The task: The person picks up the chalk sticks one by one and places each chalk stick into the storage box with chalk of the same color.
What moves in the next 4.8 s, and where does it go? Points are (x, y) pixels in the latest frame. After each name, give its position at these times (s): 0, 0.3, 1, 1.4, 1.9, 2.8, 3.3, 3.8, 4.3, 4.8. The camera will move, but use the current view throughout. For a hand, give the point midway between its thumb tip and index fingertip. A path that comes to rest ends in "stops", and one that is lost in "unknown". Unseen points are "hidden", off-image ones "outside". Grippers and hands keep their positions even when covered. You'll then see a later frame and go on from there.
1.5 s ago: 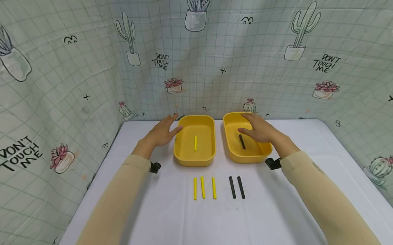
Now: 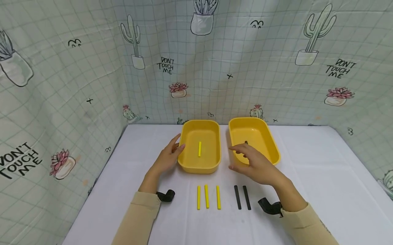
yellow chalk stick: (219, 197) (219, 197) (219, 197) (219, 197) (219, 197) (220, 198) (219, 196) (218, 194) (218, 195) (220, 187)
right hand: (230, 156) (227, 160) (221, 175) (219, 187) (219, 196) (221, 199) (220, 196) (218, 193) (218, 194) (221, 186)

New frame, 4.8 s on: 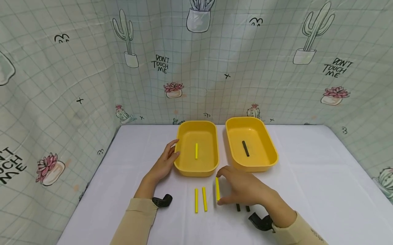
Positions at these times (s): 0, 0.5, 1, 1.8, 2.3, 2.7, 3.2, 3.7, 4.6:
yellow chalk stick: (217, 189) (219, 180) (218, 165) (212, 153) (209, 149) (206, 148) (204, 150) stops
right hand: (218, 189) (220, 179) (218, 165) (214, 153) (211, 149) (207, 148) (205, 149) stops

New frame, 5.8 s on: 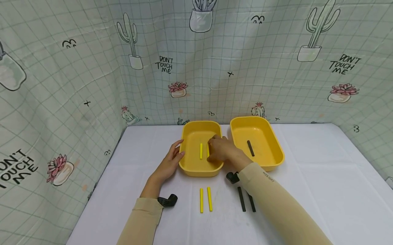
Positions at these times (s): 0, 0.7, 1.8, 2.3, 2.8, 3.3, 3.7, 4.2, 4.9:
right hand: (209, 150) (209, 150) (210, 149) (212, 152) (214, 158) (219, 161) (218, 171) (215, 181) (211, 192)

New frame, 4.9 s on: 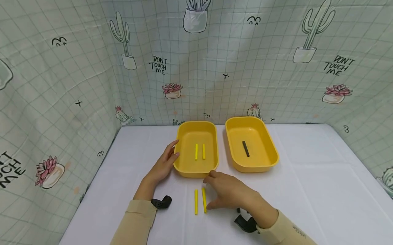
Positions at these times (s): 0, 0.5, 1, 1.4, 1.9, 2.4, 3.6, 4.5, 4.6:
yellow chalk stick: (204, 200) (204, 200) (204, 200) (204, 200) (203, 199) (201, 199) (205, 182) (210, 164) (210, 163)
right hand: (207, 195) (206, 201) (206, 202) (206, 201) (205, 200) (202, 199) (206, 181) (211, 164) (211, 163)

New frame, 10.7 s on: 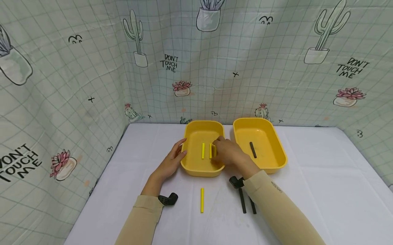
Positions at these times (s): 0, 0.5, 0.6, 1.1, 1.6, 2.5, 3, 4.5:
right hand: (214, 151) (214, 150) (215, 150) (218, 158) (218, 169) (221, 177) (213, 197) (206, 199)

